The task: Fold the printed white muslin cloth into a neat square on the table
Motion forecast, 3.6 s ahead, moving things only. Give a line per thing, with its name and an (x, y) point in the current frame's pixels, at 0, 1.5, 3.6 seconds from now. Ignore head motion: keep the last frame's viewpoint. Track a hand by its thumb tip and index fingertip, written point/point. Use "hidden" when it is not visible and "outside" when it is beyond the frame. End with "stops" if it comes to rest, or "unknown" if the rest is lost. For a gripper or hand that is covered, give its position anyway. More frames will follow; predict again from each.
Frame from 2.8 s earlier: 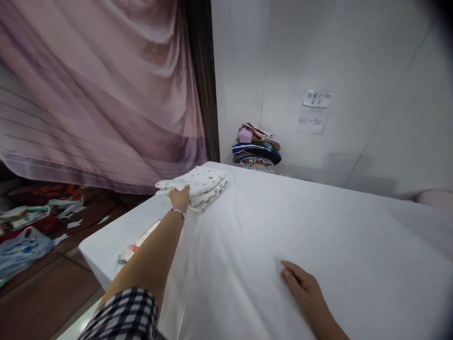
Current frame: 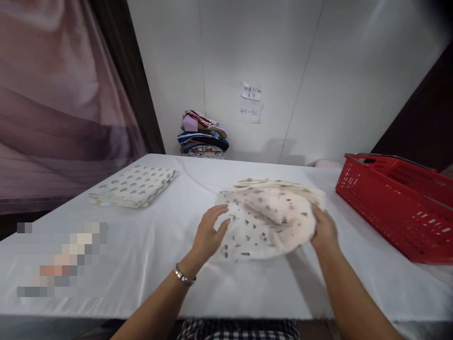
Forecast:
printed white muslin cloth: (269, 219) (274, 223) (254, 151)
left hand: (228, 220)/(229, 211) (244, 237)/(244, 242) (198, 84)/(187, 78)
right hand: (307, 208)/(303, 201) (314, 211)/(311, 213) (337, 111)/(340, 99)

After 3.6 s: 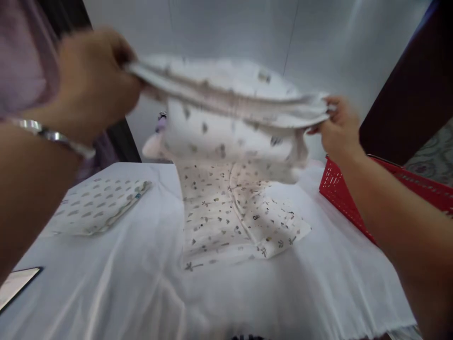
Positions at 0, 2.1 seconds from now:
printed white muslin cloth: (230, 161) (208, 236)
left hand: (148, 80)/(137, 73) (173, 208)/(171, 217)
right hand: (317, 115)/(320, 101) outside

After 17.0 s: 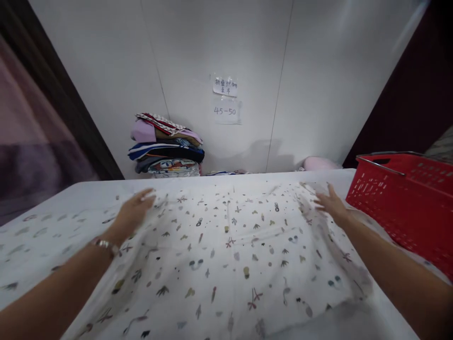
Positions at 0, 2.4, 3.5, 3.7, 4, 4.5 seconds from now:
printed white muslin cloth: (226, 255) (222, 292) (212, 286) (208, 313) outside outside
left hand: (154, 194)/(150, 191) outside (288, 316)/(283, 309) (286, 323)/(280, 308) outside/(291, 332) outside
right hand: (316, 191)/(330, 184) (339, 222)/(340, 230) (351, 220)/(353, 221) (352, 229)/(342, 224) outside outside

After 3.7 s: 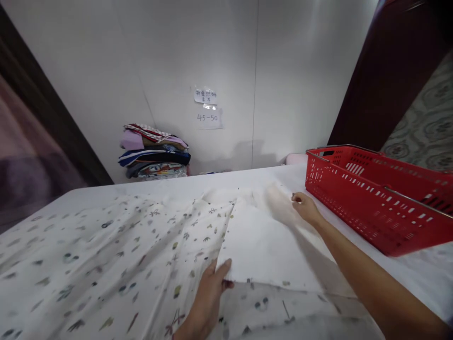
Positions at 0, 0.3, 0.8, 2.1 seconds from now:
printed white muslin cloth: (184, 264) (159, 280) (146, 292) (147, 300)
left hand: (231, 259)/(233, 256) (232, 279)/(236, 265) (226, 292)/(228, 283) (230, 318)/(232, 322)
right hand: (295, 205)/(290, 202) (256, 317)/(240, 282) (240, 316)/(229, 304) (246, 329)/(228, 306)

